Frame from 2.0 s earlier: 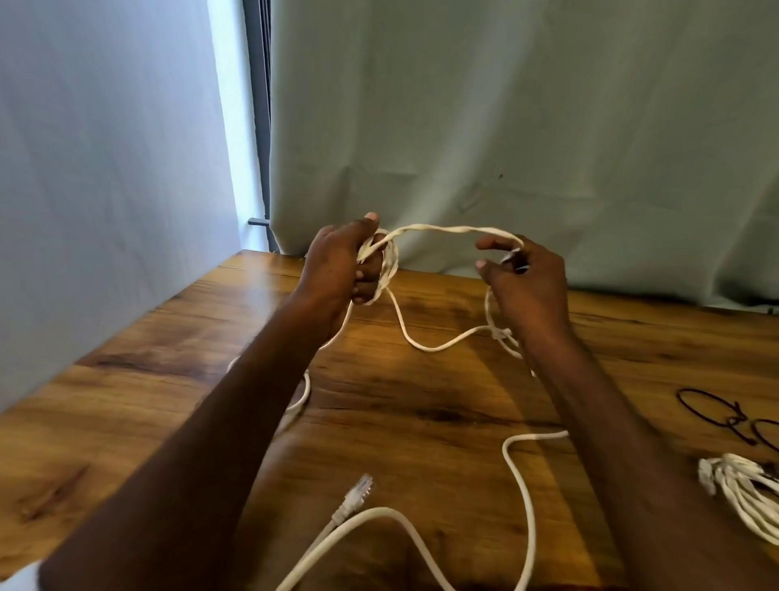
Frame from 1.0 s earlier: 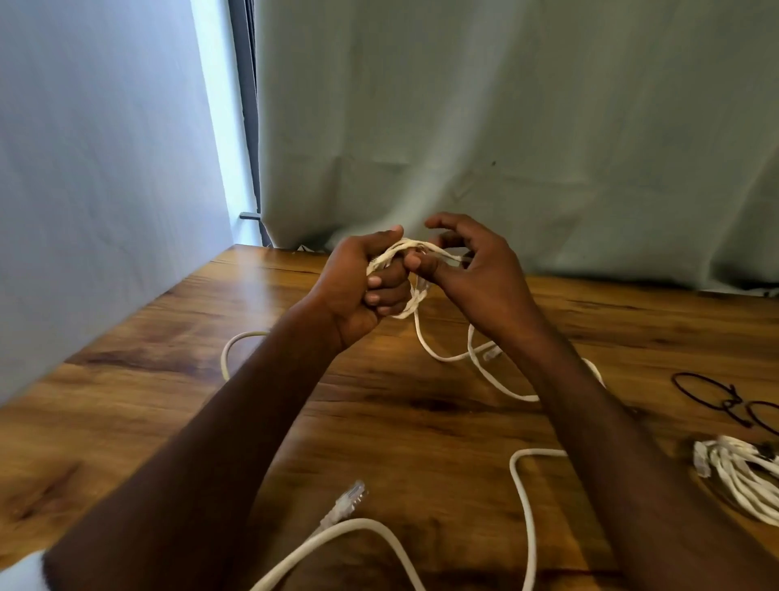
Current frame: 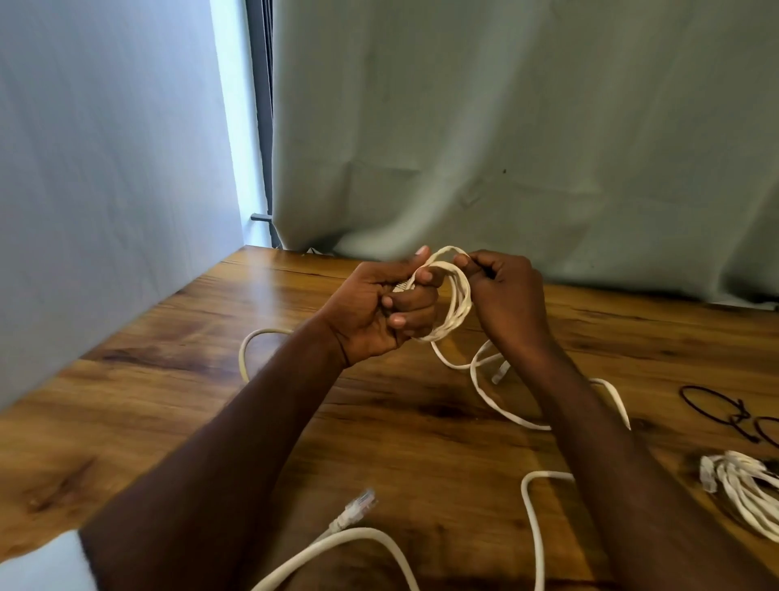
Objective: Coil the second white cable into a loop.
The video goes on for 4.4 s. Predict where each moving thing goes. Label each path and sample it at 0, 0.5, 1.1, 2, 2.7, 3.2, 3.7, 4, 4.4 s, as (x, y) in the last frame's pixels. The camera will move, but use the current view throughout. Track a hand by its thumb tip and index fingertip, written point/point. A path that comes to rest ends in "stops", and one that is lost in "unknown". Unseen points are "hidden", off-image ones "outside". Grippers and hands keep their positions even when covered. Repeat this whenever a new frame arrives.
white cable, twisted and coiled: (443, 292) (438, 286) (414, 254) (410, 273) (442, 277) (441, 265) (361, 259) (368, 262) (422, 283)
left hand: (428, 254)/(426, 281) (423, 254)/(420, 276) (382, 221)/(386, 237) (411, 232)/(422, 270) (418, 234)/(433, 270) (411, 238)/(447, 248) (338, 228)/(359, 235) (349, 227)/(383, 245) (412, 246)/(437, 280)
right hand: (462, 253)/(450, 270) (458, 256)/(454, 275) (452, 271)/(447, 277) (373, 328)/(396, 331) (462, 242)/(461, 244) (470, 254)/(458, 254) (380, 307)/(369, 283) (370, 316)/(366, 299) (456, 230)/(455, 215)

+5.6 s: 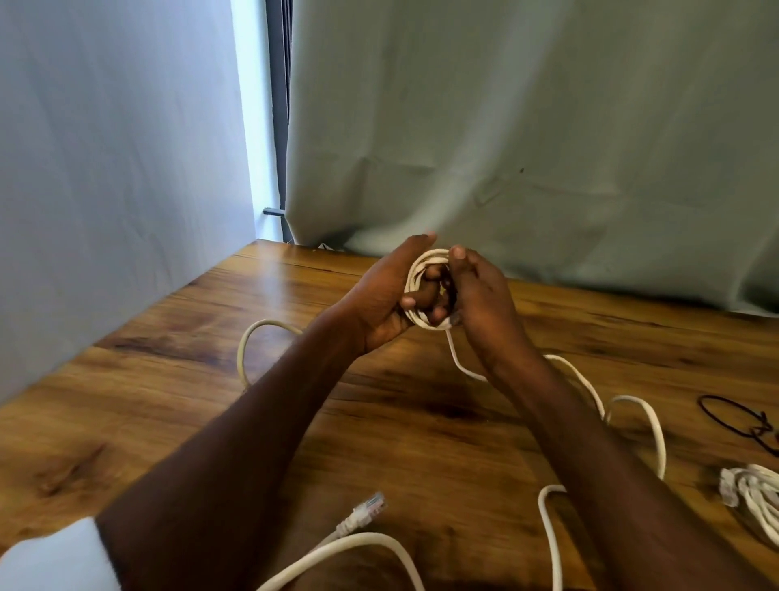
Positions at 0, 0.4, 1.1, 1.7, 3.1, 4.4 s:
white cable, twisted and coiled: (428, 289) (442, 290) (447, 312) (465, 314) (476, 305) (457, 291)
left hand: (434, 238)/(435, 283) (447, 249)/(463, 269) (443, 272)/(470, 300) (480, 266)/(471, 302) (464, 261)/(465, 292) (446, 249)/(443, 280)
right hand: (458, 249)/(430, 266) (468, 251)/(447, 257) (455, 251)/(472, 278) (491, 238)/(490, 269) (495, 354)/(532, 348) (507, 269)/(493, 245)

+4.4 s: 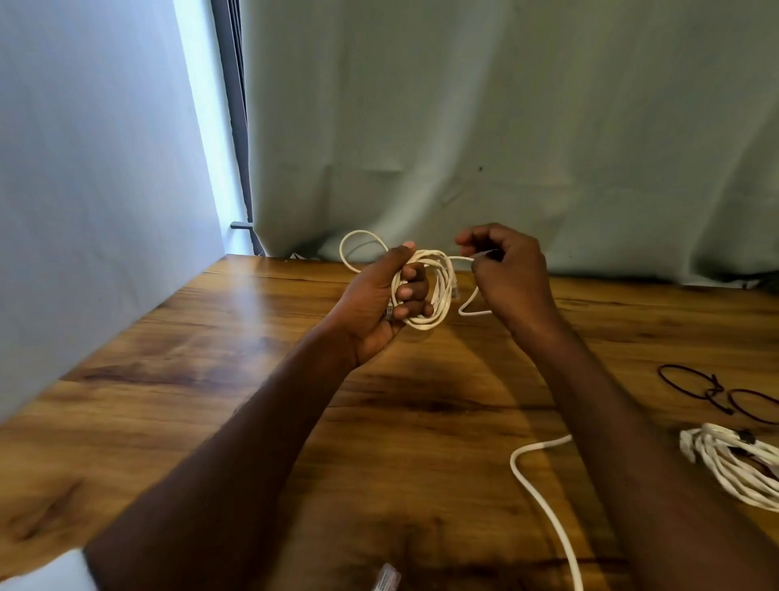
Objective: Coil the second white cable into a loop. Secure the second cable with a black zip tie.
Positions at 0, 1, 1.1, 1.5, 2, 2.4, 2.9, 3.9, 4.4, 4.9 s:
white cable, twisted and coiled: (427, 289) (422, 289) (425, 285) (468, 306) (561, 373) (536, 351) (399, 265) (377, 261) (399, 276) (396, 286)
black zip tie: (690, 383) (690, 383) (690, 383) (690, 383) (703, 387) (661, 358) (440, 234) (405, 280) (407, 292) (393, 285)
left hand: (413, 249)/(413, 280) (421, 245)/(417, 275) (422, 235)/(424, 267) (462, 258)/(469, 282) (548, 310)/(531, 356) (518, 289)/(506, 337) (366, 230)/(402, 252) (353, 226)/(379, 263) (378, 237)/(409, 270) (373, 253)/(387, 271)
right hand: (474, 263)/(458, 242) (446, 268)/(421, 251) (453, 266)/(426, 248) (483, 270)/(463, 257) (708, 378)/(725, 368) (659, 363)/(665, 359) (448, 240)/(437, 231) (430, 255)/(426, 257) (415, 261)/(418, 266) (400, 277)/(403, 277)

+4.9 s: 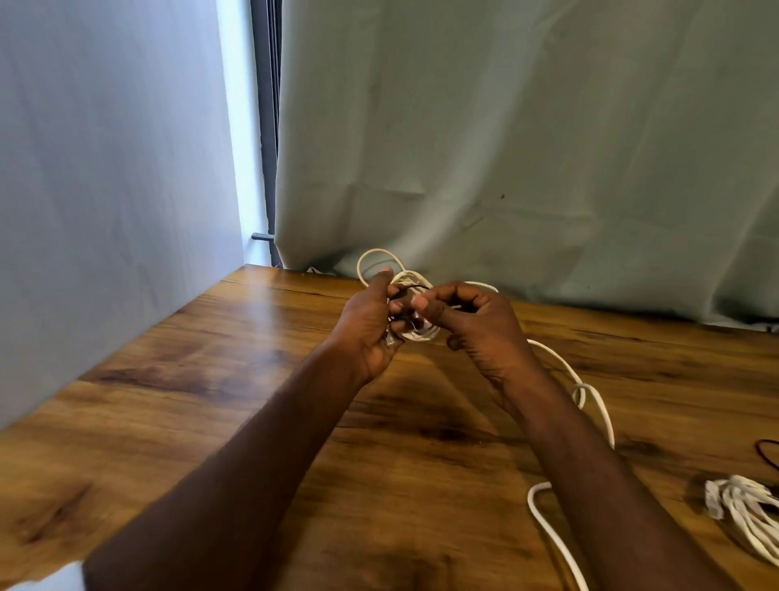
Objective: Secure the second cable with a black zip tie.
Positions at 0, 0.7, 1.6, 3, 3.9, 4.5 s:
white cable, twisted and coiled: (413, 307) (400, 302) (429, 292) (407, 299) (414, 309) (384, 318)
black zip tie: (411, 307) (439, 309) (433, 304) (413, 326) (413, 317) (405, 290)
left hand: (392, 273)/(405, 292) (387, 260)/(407, 298) (409, 258)/(422, 301) (389, 255)/(416, 282) (401, 264)/(419, 290) (372, 261)/(390, 285)
right hand: (419, 299)/(422, 299) (437, 296)/(434, 297) (435, 299)/(430, 300) (426, 284)/(404, 300) (424, 314)/(413, 314) (417, 290)/(410, 282)

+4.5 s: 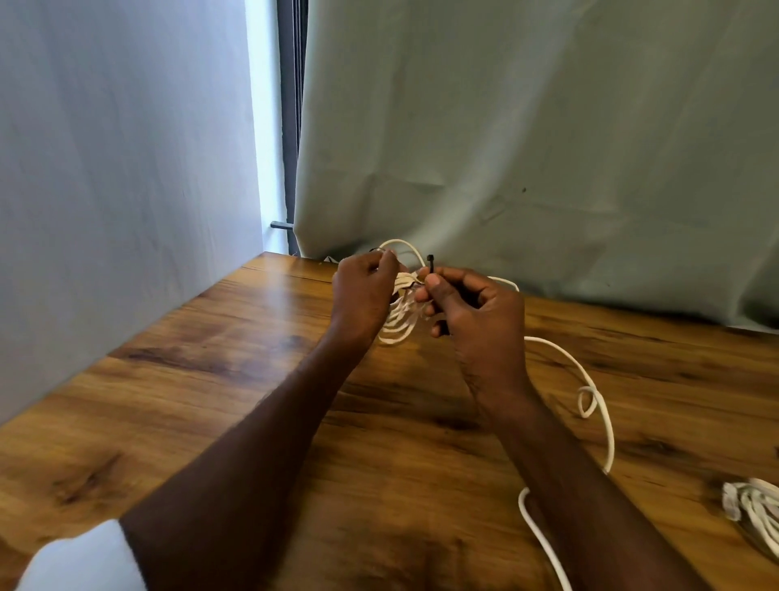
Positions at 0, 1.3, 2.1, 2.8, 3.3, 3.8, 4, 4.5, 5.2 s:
white cable, twisted and coiled: (400, 308) (425, 332) (435, 341) (437, 344) (441, 344) (437, 352) (431, 352) (431, 357) (437, 318)
black zip tie: (424, 280) (458, 312) (463, 346) (465, 351) (459, 354) (460, 345) (455, 339) (455, 345) (459, 297)
left hand: (391, 252)/(408, 275) (412, 269)/(429, 276) (452, 274)/(461, 289) (463, 278)/(471, 294) (456, 281)/(461, 277) (465, 287)/(464, 289) (458, 284)/(459, 287) (468, 293)/(464, 298) (434, 262)/(434, 282)
right hand: (436, 281)/(429, 272) (500, 276)/(501, 289) (488, 267)/(474, 268) (481, 270)/(469, 275) (474, 280)/(472, 271) (485, 285)/(480, 280) (518, 267)/(511, 264) (475, 290)/(464, 293) (520, 279)/(512, 268)

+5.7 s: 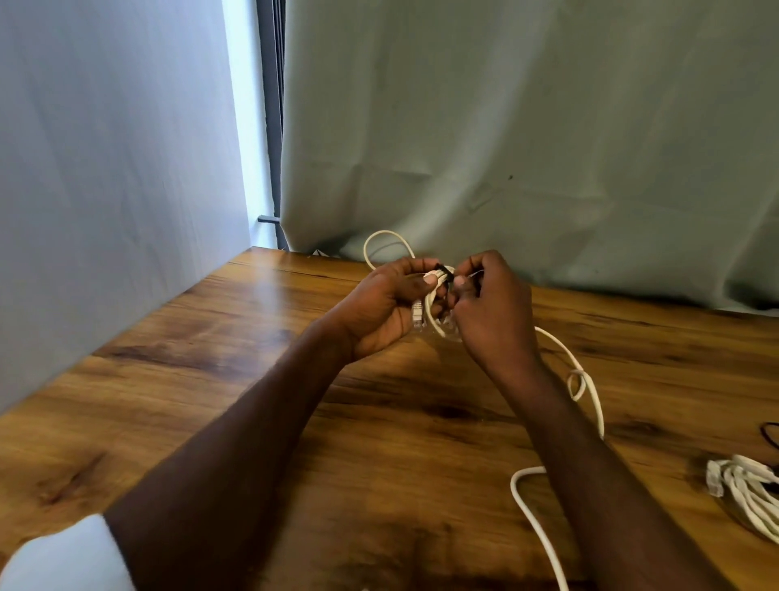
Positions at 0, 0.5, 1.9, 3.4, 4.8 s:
white cable, twisted and coiled: (436, 302) (435, 288) (425, 287) (448, 284) (443, 296)
black zip tie: (448, 274) (439, 265) (423, 268) (435, 253) (447, 270)
left hand: (432, 283)/(445, 270) (421, 276)/(427, 255) (412, 272)/(418, 257) (424, 267)/(433, 253) (446, 258)/(446, 268)
right hand: (461, 281)/(458, 270) (450, 273)/(446, 266) (441, 278)/(437, 287) (501, 232)/(466, 267) (463, 252)/(445, 267)

